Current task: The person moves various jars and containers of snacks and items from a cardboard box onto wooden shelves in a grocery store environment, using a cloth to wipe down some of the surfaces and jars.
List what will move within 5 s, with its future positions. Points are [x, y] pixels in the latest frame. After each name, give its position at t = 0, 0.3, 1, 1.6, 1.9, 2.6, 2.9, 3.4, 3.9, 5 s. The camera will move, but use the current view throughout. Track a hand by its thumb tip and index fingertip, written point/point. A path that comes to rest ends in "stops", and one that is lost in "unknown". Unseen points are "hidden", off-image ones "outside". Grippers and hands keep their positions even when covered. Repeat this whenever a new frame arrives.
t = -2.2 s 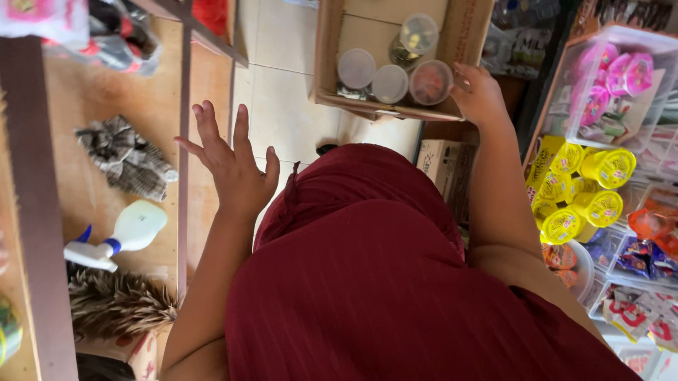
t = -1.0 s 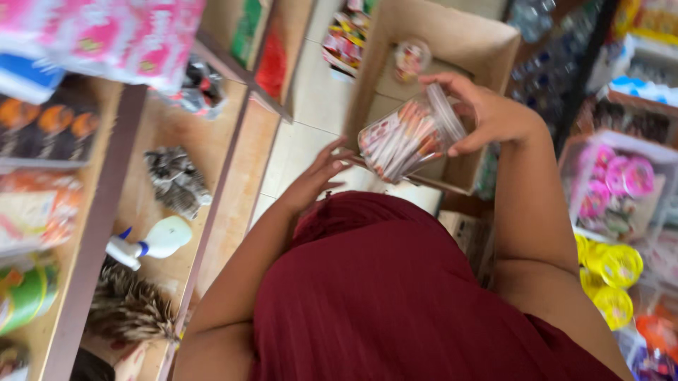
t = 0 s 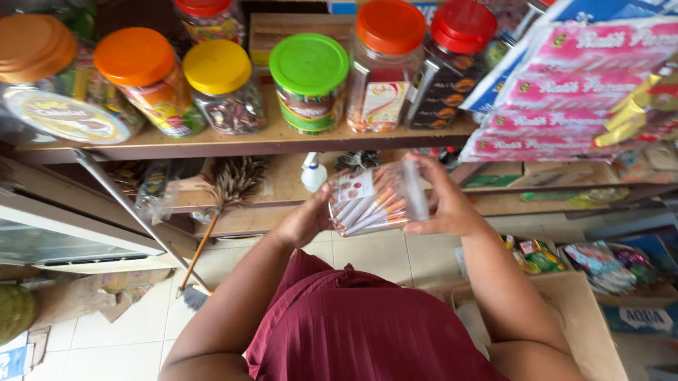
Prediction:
clear jar of orange and white snack sticks: [378, 198] [415, 31] outside [429, 1] outside hidden hidden hidden hidden outside
clear jar of green packets: [582, 379] [582, 379] [582, 379] [582, 379] [582, 379] [582, 379] [582, 379] [582, 379] [538, 359] [346, 73]
left hand: [325, 186]/[347, 175] [306, 98]/[287, 24] outside outside outside [496, 7]/outside [488, 230]/[529, 210] [445, 289]/[463, 275] [437, 290]/[452, 275] [314, 141]/[322, 86]
right hand: [408, 231]/[413, 155] [425, 86]/outside outside [429, 17]/outside [432, 18]/outside [500, 186]/[503, 177] [558, 352]/[619, 354] [493, 372]/[529, 378] [507, 356]/[548, 362] [384, 100]/[382, 30]

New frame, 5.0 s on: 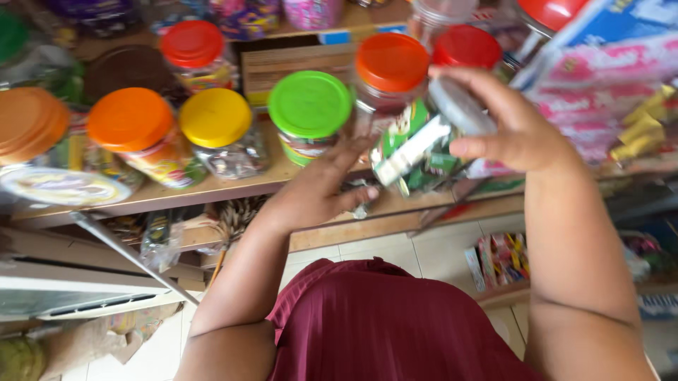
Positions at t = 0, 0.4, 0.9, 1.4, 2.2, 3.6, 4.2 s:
clear jar of green packets: [429, 138] outside [382, 23] [381, 33] stops
clear SilverQueen jar: [531, 368] [531, 368] [531, 368] [531, 368] [531, 368] [599, 357] [566, 304]
left hand: [374, 197]/[373, 136] [328, 86]/[304, 29] [370, 54]/[366, 21] [361, 40]/[360, 39] [455, 258]/[485, 234] [491, 315]/[514, 289] [521, 322]/[540, 268]
right hand: [455, 151]/[437, 75] outside [385, 41]/outside [382, 2]/outside outside [629, 377]/[625, 357] [596, 363]/[626, 288]

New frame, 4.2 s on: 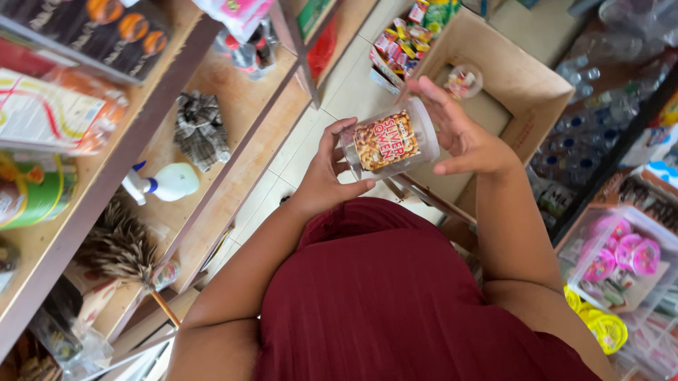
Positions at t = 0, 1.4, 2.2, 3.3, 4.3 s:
clear SilverQueen jar: [389, 141] outside outside stops
clear jar with purple and blue label: [411, 141] [411, 141] [411, 141] [411, 141] [410, 118]
left hand: [373, 185]/[356, 120] outside outside [332, 156]/[343, 132] [372, 154]/[359, 107]
right hand: [436, 175]/[423, 80] outside outside [410, 170]/[417, 146] [439, 148]/[434, 85]

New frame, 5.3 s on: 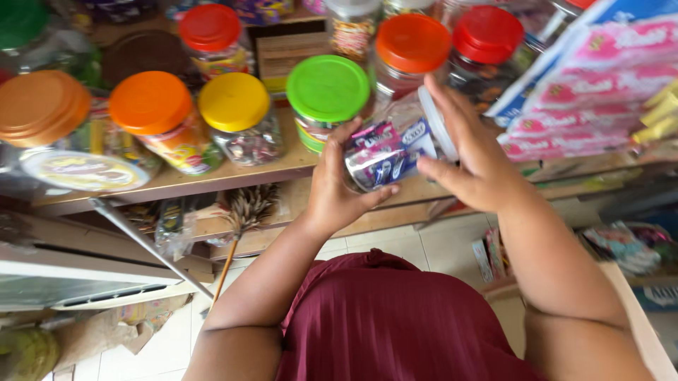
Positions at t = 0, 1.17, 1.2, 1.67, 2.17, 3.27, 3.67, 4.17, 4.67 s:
clear jar with purple and blue label: [400, 143] [285, 36] [285, 35] [271, 29] stops
red-lidded candy jar: [636, 306] [636, 306] [636, 306] [636, 306] [636, 306] [604, 323] [595, 328] [517, 279] [389, 235]
left hand: [396, 189]/[353, 123] [269, 124]/[237, 84] [269, 124]/[237, 83] [307, 120]/[287, 66] [473, 260]/[520, 224] [489, 318]/[508, 282] [495, 316]/[513, 278] [506, 322]/[494, 234] [392, 282]/[361, 208]
right hand: [419, 169]/[431, 85] [295, 57]/outside [294, 57]/outside [500, 127]/[516, 77] [617, 378]/[671, 371] [593, 319]/[619, 325] [614, 347]/[601, 338] [556, 302]/[493, 268] [406, 272]/[415, 199]

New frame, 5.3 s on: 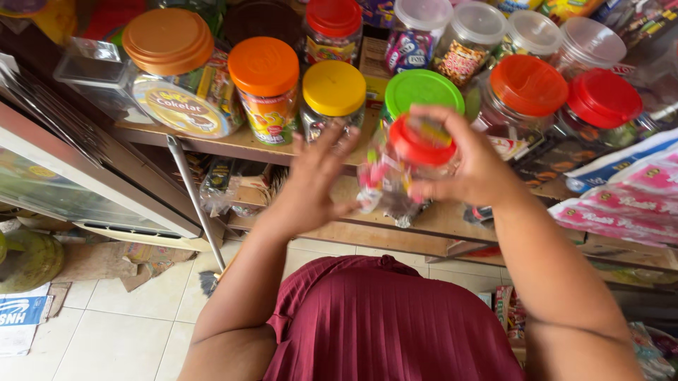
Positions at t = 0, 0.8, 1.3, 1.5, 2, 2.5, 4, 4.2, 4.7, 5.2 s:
red-lidded candy jar: [408, 164] outside outside outside hidden hidden hidden hidden hidden hidden
open cardboard box with red print: outside outside outside outside outside outside outside outside outside [524, 358]
left hand: [363, 204]/[346, 130] [291, 114]/[266, 77] [289, 108]/[265, 70] [297, 112]/[268, 71] [342, 167]/[314, 132] [346, 171]/[321, 139] [504, 334]/[532, 314] [501, 335]/[528, 315] [471, 329]/[493, 315] [455, 335]/[461, 307]
right hand: [416, 190]/[418, 108] [256, 15]/outside outside [390, 90]/[401, 39] [407, 187]/[445, 153] [410, 197]/[442, 163] outside outside outside outside

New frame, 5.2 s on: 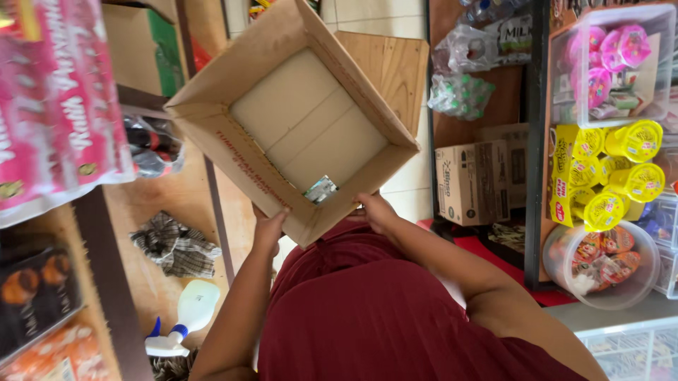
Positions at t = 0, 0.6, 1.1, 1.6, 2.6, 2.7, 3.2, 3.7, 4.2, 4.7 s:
open cardboard box with red print: [297, 122] [276, 132] [275, 134] [260, 117] [347, 44] [351, 33] [344, 27] outside outside outside
wooden stool: [387, 76] [387, 76] [368, 74] [384, 109] [388, 187] stops
cardboard box of soap packets: [261, 20] [261, 20] [261, 20] [261, 20] [261, 20] [261, 20] [261, 20] [261, 20] [261, 20] [252, 79]
left hand: [288, 211]/[259, 195] [266, 225]/[248, 210] [272, 228]/[253, 216] [256, 220]/[236, 207] [256, 164]/[221, 129] [239, 165]/[208, 133] [226, 172]/[208, 154] [242, 156]/[230, 137] [228, 132]/[215, 113] [205, 82]/[193, 71]
right hand: [357, 197]/[358, 189] [398, 135]/[403, 131] [397, 111]/[402, 113] [418, 135]/[429, 133] [350, 134]/[346, 131] [353, 115]/[349, 115] [346, 87]/[345, 95] [349, 46]/[350, 51] [331, 22]/[339, 13] [287, 88]/[296, 66]

